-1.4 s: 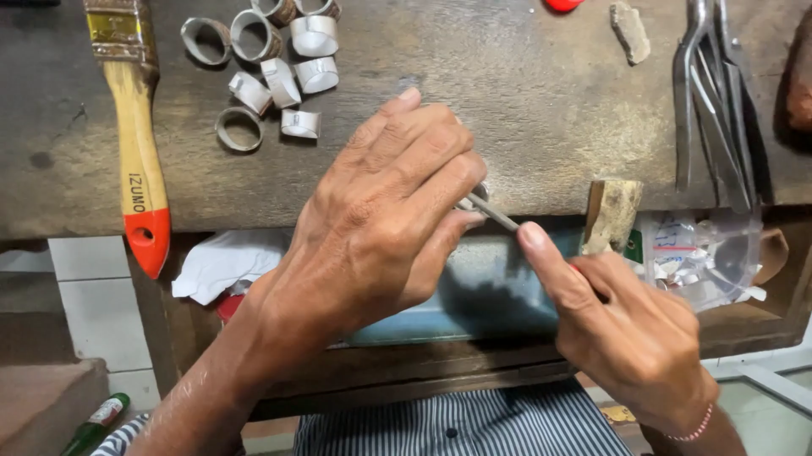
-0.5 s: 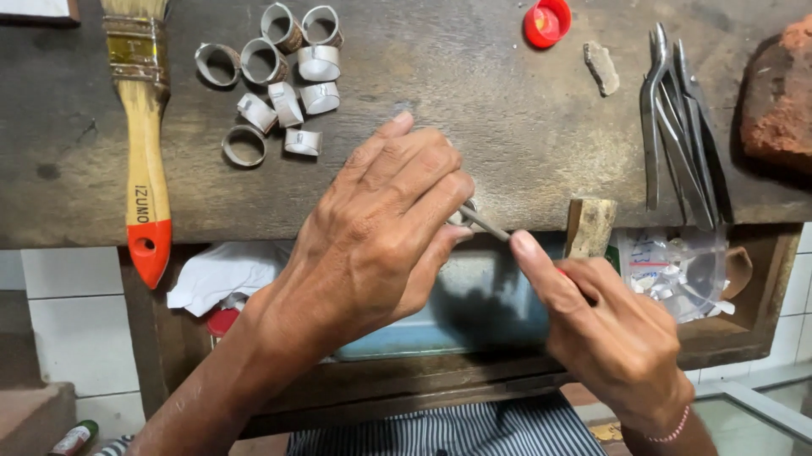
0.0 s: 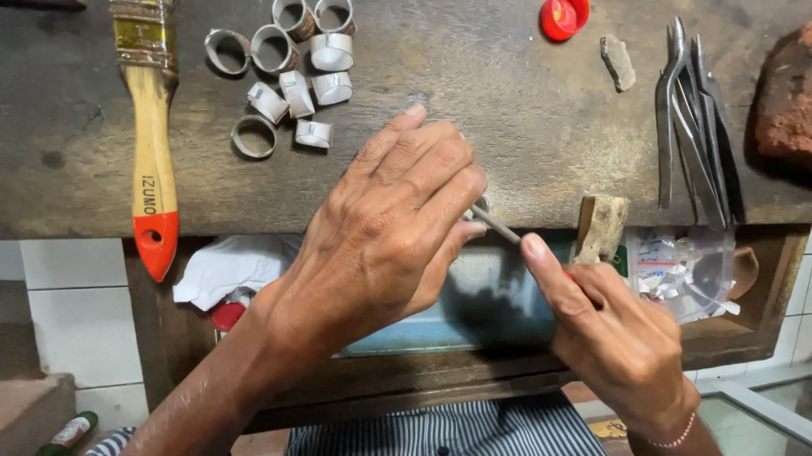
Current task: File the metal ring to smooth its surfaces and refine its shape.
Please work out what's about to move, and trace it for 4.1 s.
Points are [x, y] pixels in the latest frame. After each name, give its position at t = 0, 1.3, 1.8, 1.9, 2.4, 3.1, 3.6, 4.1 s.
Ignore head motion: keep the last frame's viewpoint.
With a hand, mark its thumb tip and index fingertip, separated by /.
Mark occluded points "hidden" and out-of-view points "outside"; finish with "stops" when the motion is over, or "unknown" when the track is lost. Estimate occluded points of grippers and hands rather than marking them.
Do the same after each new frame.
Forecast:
metal file with red handle: [516, 239] [488, 208] [491, 213] [514, 239] [518, 248] [491, 229] [504, 243] [501, 238]
left hand: [475, 218]/[473, 194] [464, 220]/[474, 197] [462, 217]/[468, 200] [468, 220]/[474, 194] [469, 217]/[471, 200] [457, 220]/[467, 204] [465, 224]/[467, 205] [468, 218]/[465, 211]
right hand: [588, 273]/[531, 244] [562, 236]/[500, 214] [558, 239]/[504, 213] [582, 268]/[530, 243] [581, 278]/[534, 253] [553, 252]/[507, 233] [552, 274]/[519, 247] [549, 269]/[518, 243]

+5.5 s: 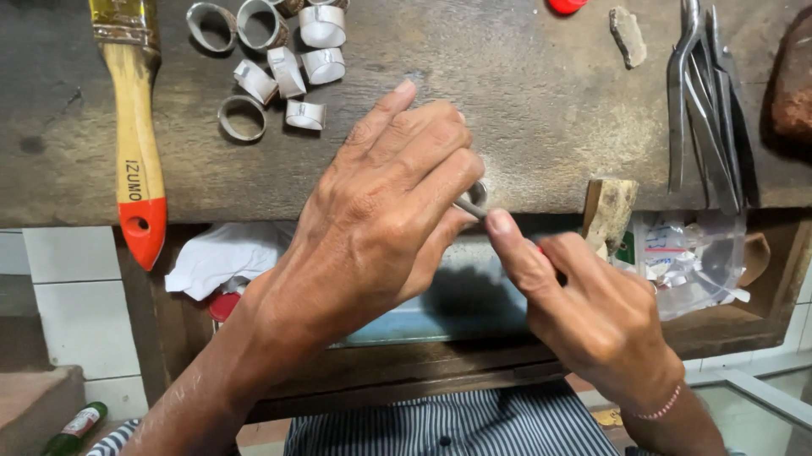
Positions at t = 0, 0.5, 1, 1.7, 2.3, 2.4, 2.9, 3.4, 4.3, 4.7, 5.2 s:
metal file with red handle: [483, 215] [517, 236] [512, 233] [515, 233] [489, 206] [506, 230] [509, 240] [510, 220] [466, 212] [470, 221] [471, 219]
wide silver ring: [471, 195] [469, 197] [470, 195] [460, 199] [461, 197] [462, 199] [461, 205] [451, 206] [447, 212] [453, 222] [455, 223]
left hand: [458, 202]/[462, 187] [461, 211]/[461, 184] [465, 209]/[463, 185] [463, 209]/[461, 187] [468, 207]/[457, 185] [467, 208]/[453, 190] [461, 216]/[455, 196] [452, 220]/[466, 178] [460, 220]/[453, 202] [448, 224]/[450, 212] [458, 234]/[453, 210]
right hand: [539, 243]/[498, 220] [593, 263]/[533, 241] [584, 259]/[528, 241] [588, 263]/[533, 239] [565, 230]/[503, 209] [584, 259]/[522, 235] [588, 264]/[526, 243] [557, 248]/[527, 218] [537, 235]/[483, 210] [540, 244]/[485, 219] [545, 239]/[488, 218]

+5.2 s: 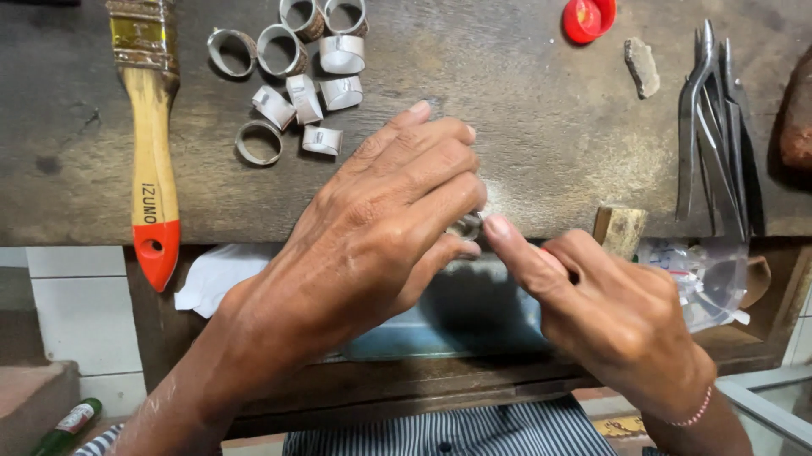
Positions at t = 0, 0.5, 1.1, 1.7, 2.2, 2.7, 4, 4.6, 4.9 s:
metal file with red handle: [481, 223] [478, 216] [491, 216] [529, 251] [505, 224] [506, 220] [489, 217] [521, 236] [494, 217]
left hand: [467, 238]/[465, 214] [469, 226]/[466, 214] [472, 231]/[465, 209] [481, 239]/[472, 214] [488, 239]/[476, 209] [483, 230]/[475, 205] [472, 234]/[476, 217] [490, 235]/[480, 210] [472, 228]/[481, 214]
right hand: [556, 247]/[498, 223] [554, 239]/[489, 216] [565, 234]/[516, 225] [622, 278]/[549, 256] [584, 248]/[522, 222] [587, 244]/[526, 221] [556, 235]/[495, 217] [574, 270]/[540, 238] [558, 244]/[500, 216]

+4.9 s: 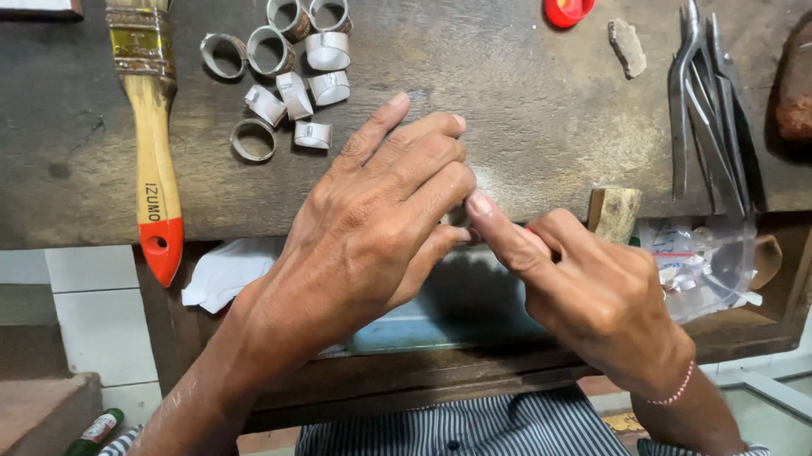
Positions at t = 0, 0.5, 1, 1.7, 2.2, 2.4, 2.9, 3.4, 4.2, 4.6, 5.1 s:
metal file with red handle: [473, 204] [470, 203] [468, 203] [500, 245] [502, 239] [481, 222] [515, 249] [516, 243] [470, 208] [463, 205] [461, 203]
left hand: [452, 217]/[456, 201] [449, 216]/[454, 197] [452, 219]/[450, 197] [469, 219]/[454, 197] [478, 222]/[456, 197] [475, 234]/[455, 201] [471, 221]/[457, 201] [467, 220]/[449, 197] [461, 220]/[449, 201] [456, 220]/[451, 197] [451, 222]/[450, 199]
right hand: [538, 228]/[478, 202] [537, 222]/[477, 204] [535, 226]/[482, 204] [576, 269]/[515, 249] [571, 262]/[517, 240] [555, 245]/[498, 223] [573, 271]/[532, 255] [574, 264]/[532, 246] [549, 227]/[481, 208] [531, 228]/[477, 207] [527, 223]/[475, 206]

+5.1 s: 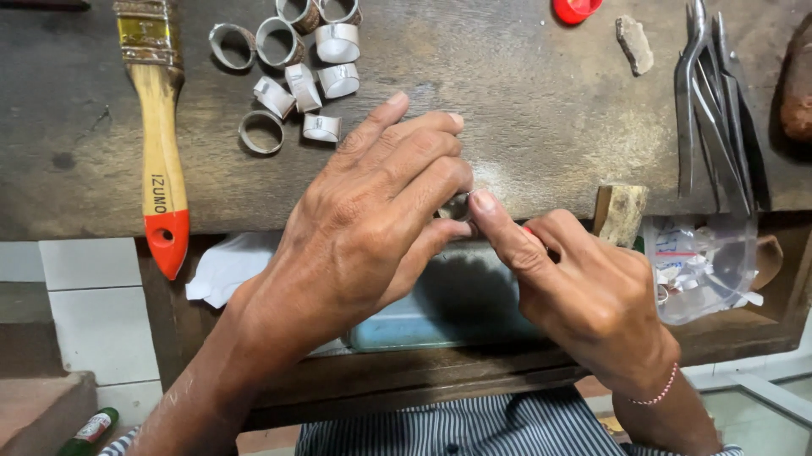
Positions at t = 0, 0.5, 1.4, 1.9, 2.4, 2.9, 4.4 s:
metal file with red handle: [468, 199] [470, 205] [546, 249] [494, 251] [497, 249] [493, 250] [489, 228]
wide silver ring: [454, 208] [456, 215] [471, 221] [457, 231] [458, 229] [461, 232] [479, 222]
left hand: [459, 217]/[459, 194] [452, 222]/[466, 197] [489, 239]/[475, 209] [463, 248]/[464, 220] [464, 245]/[465, 214] [462, 245]/[460, 215] [489, 214]/[473, 201]
right hand: [535, 219]/[484, 201] [542, 230]/[481, 206] [592, 265]/[573, 247] [573, 278]/[511, 253] [562, 269]/[513, 250] [562, 275]/[511, 252] [555, 254]/[508, 229]

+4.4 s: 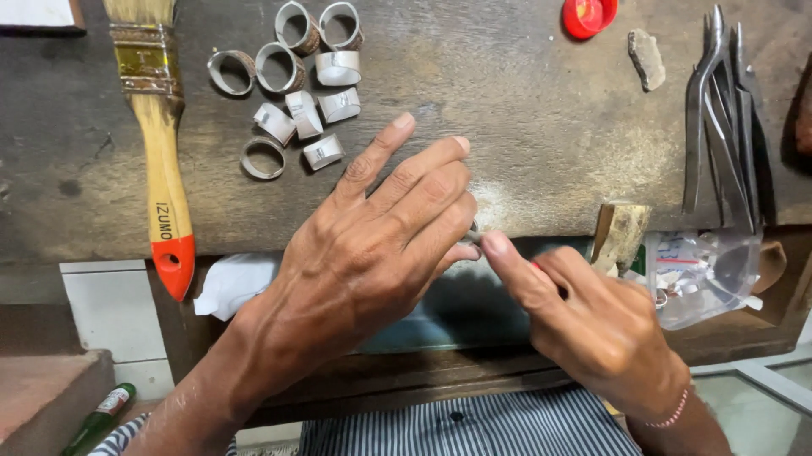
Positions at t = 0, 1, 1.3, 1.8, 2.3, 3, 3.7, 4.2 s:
metal file with red handle: [478, 237] [480, 237] [483, 235] [476, 223] [493, 231] [489, 236] [540, 251] [498, 232]
right hand: [544, 264]/[497, 239] [547, 255]/[493, 236] [556, 260]/[501, 235] [539, 250]/[492, 224] [573, 259]/[507, 236] [550, 257]/[505, 237] [606, 273]/[556, 255] [580, 265]/[515, 237]

